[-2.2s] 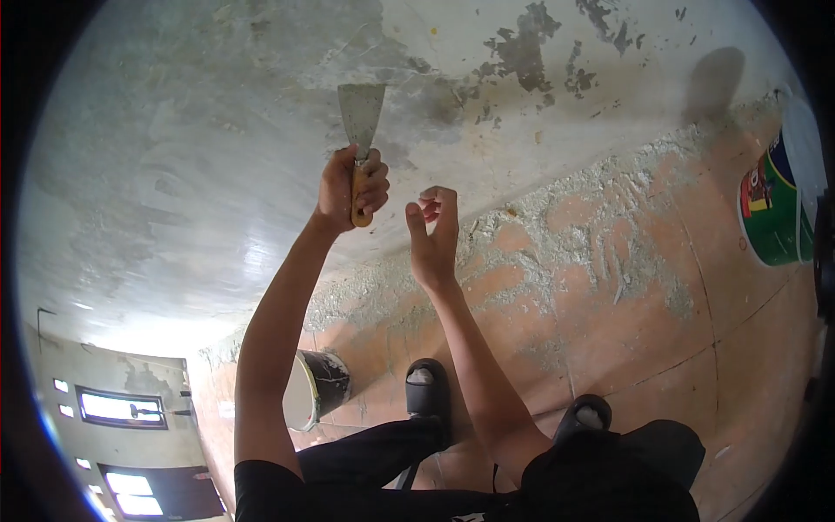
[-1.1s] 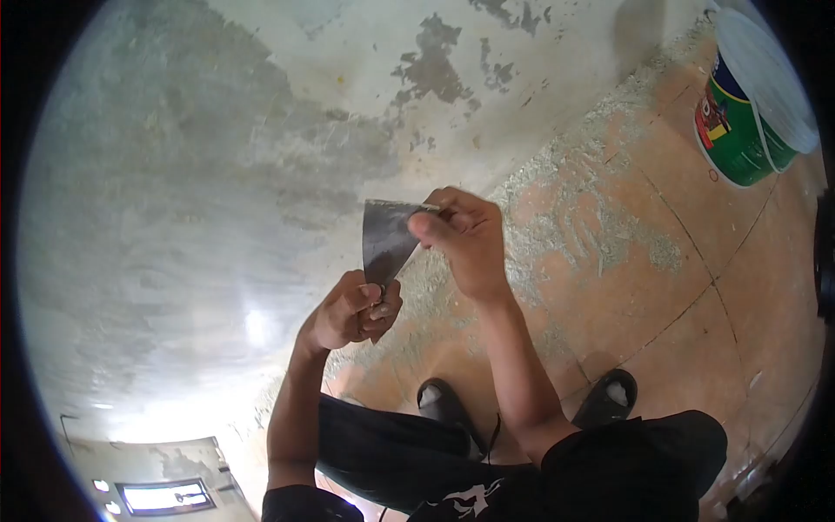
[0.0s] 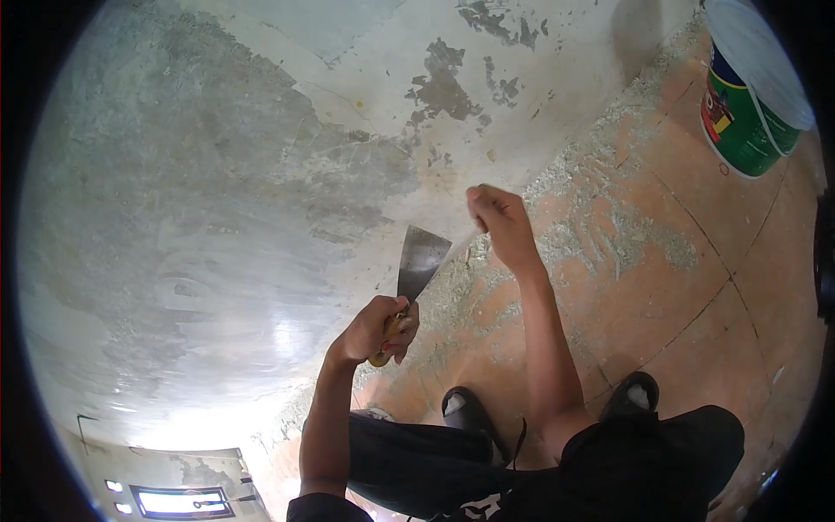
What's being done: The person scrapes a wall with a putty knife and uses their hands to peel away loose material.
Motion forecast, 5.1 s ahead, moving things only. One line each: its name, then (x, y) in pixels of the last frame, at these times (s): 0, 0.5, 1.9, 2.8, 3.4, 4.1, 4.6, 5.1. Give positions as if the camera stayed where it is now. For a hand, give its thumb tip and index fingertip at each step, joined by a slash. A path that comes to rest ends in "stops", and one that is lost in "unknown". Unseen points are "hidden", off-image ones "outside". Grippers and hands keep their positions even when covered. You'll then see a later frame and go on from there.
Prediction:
putty knife with wooden handle: (411, 290) (418, 289) (409, 271) (416, 271) (407, 276) (387, 215) (390, 182) (391, 190)
left hand: (404, 297)/(399, 331) (407, 299)/(406, 331) (404, 288)/(397, 283) (407, 289)/(403, 285) (398, 295)/(387, 286) (387, 239)/(394, 230) (388, 202)/(390, 191) (389, 206)/(393, 196)
right hand: (470, 191)/(476, 220) (443, 246)/(454, 248) (434, 251)/(446, 244) (453, 228)/(460, 242) (486, 198)/(489, 220) (387, 210)/(376, 224) (391, 163)/(388, 183) (393, 169)/(385, 189)

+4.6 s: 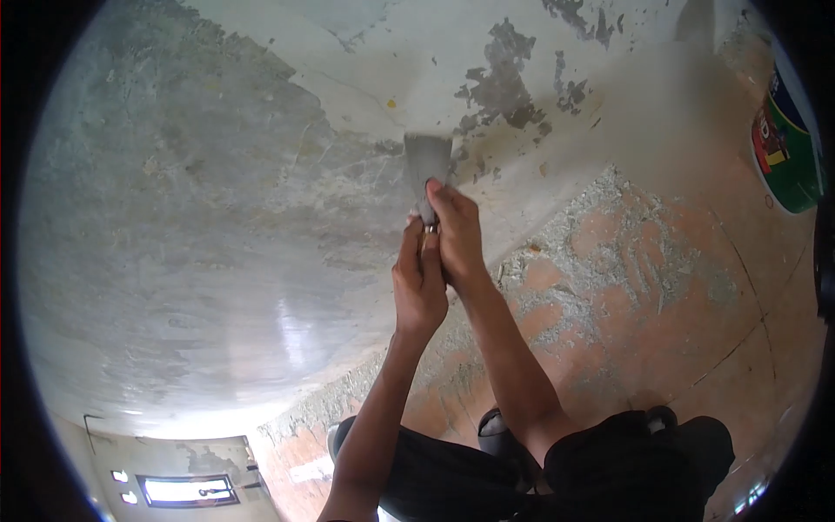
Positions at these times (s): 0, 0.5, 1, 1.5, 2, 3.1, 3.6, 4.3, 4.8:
putty knife with wooden handle: (429, 209) (432, 222) (431, 231) (433, 225) (435, 220) (425, 208) (437, 207) (423, 223) (427, 192)
left hand: (428, 238)/(428, 219) (431, 246)/(433, 228) (432, 253)/(428, 236) (438, 246)/(430, 230) (438, 241)/(430, 224) (424, 232)/(425, 217) (441, 235)/(437, 219) (427, 246)/(423, 228) (436, 240)/(435, 207)
right hand: (431, 184)/(425, 209) (435, 194)/(423, 219) (437, 205)/(423, 231) (440, 196)/(425, 225) (441, 192)/(426, 218) (431, 177)/(420, 211) (443, 168)/(437, 200) (424, 189)/(418, 222) (420, 186)/(425, 160)

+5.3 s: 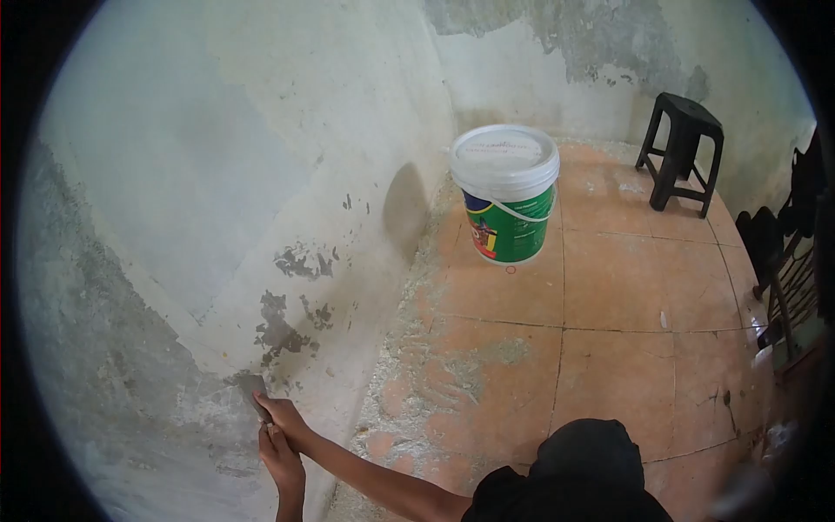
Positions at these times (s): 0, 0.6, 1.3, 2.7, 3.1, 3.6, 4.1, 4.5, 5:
putty knife with wooden handle: (262, 410) (269, 414) (269, 410) (262, 409) (261, 412) (263, 409) (261, 405) (266, 427) (240, 442)
left hand: (273, 429)/(279, 425) (280, 428)/(282, 421) (274, 424)/(280, 410) (271, 422)/(272, 418) (268, 425)/(278, 429) (270, 421)/(283, 425) (272, 421)/(279, 419) (277, 443)/(285, 444) (247, 453)/(262, 456)
right hand: (255, 390)/(265, 417) (263, 398)/(270, 415) (260, 395)/(263, 411) (253, 386)/(259, 403) (251, 386)/(256, 403) (253, 379)/(258, 398) (250, 384)/(260, 404) (282, 415)/(285, 411) (258, 426)/(257, 418)

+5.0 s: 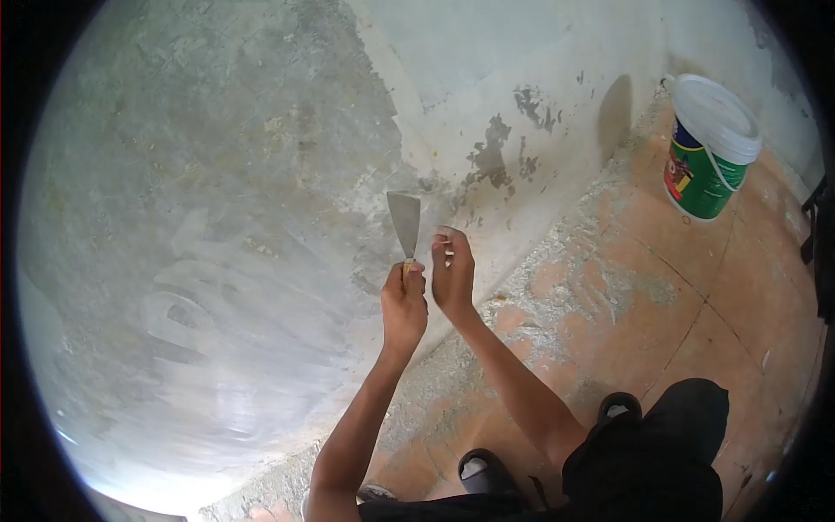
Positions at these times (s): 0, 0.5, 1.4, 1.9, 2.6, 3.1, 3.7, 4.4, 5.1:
putty knife with wooden handle: (408, 251) (425, 232) (431, 231) (427, 218) (405, 211) (404, 212) (400, 206) (408, 190) (420, 195)
left hand: (411, 264)/(424, 273) (426, 244)/(432, 264) (438, 241)/(441, 254) (430, 233)/(436, 255) (406, 224)/(415, 250) (411, 217)/(413, 249) (409, 214)/(414, 240) (414, 203)/(420, 234) (426, 208)/(430, 237)
right hand: (436, 240)/(436, 233) (430, 207)/(420, 227) (438, 201)/(426, 214) (430, 193)/(422, 211) (414, 181)/(405, 201) (410, 182)/(395, 200) (410, 171)/(394, 188) (414, 159)/(404, 179) (425, 167)/(412, 184)

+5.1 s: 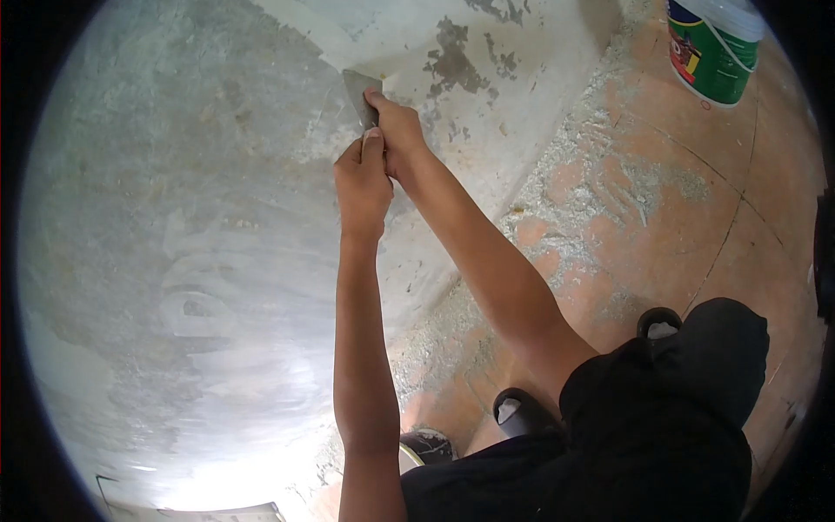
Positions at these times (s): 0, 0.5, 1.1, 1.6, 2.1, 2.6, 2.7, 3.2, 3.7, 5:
putty knife with wooden handle: (369, 121) (393, 143) (396, 140) (396, 131) (398, 129) (405, 122) (405, 130) (422, 138) (421, 131) (439, 153)
left hand: (373, 131)/(386, 161) (400, 146)/(413, 172) (402, 148)/(413, 174) (403, 145)/(417, 171) (402, 144)/(414, 169) (409, 137)/(420, 162) (409, 135)/(421, 160) (430, 155)/(437, 179) (424, 153)/(430, 174) (445, 161)/(449, 187)
right hand: (369, 92)/(364, 113) (392, 109)/(385, 125) (395, 102)/(387, 120) (396, 100)/(387, 117) (399, 100)/(392, 119) (402, 100)/(392, 118) (404, 100)/(394, 118) (419, 112)/(410, 128) (425, 104)/(412, 122) (436, 126)/(428, 146)

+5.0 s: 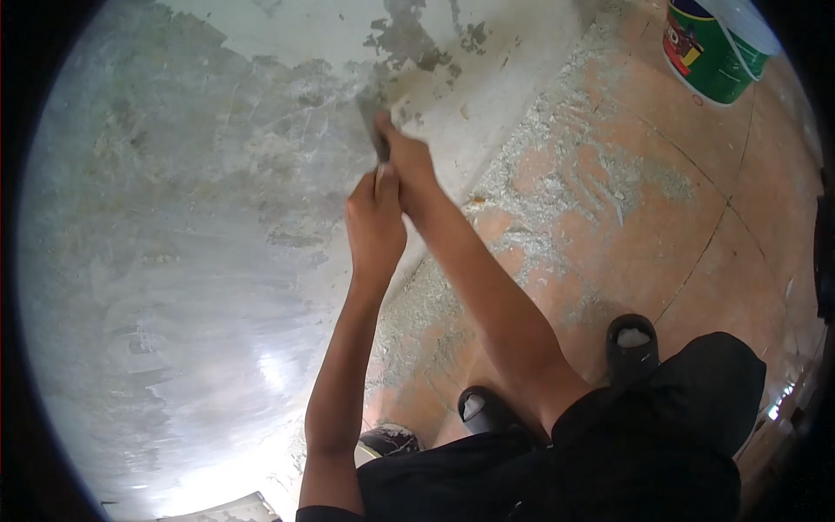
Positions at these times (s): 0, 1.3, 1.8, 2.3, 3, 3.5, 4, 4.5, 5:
putty knife with wooden handle: (382, 151) (356, 130) (365, 117) (359, 132) (434, 174) (486, 206) (475, 237) (565, 289) (645, 341)
left hand: (388, 166)/(395, 196) (359, 147)/(374, 174) (368, 134)/(380, 166) (369, 138)/(381, 171) (427, 187)/(435, 208) (469, 225)/(468, 247) (462, 279)/(465, 269) (572, 322)/(582, 293) (621, 394)/(629, 353)
right hand: (380, 115)/(371, 139) (351, 94)/(340, 113) (371, 82)/(360, 99) (355, 89)/(350, 110) (460, 117)/(454, 127) (536, 153)/(527, 168) (471, 206)/(474, 229) (575, 267)/(581, 271) (628, 336)/(630, 329)

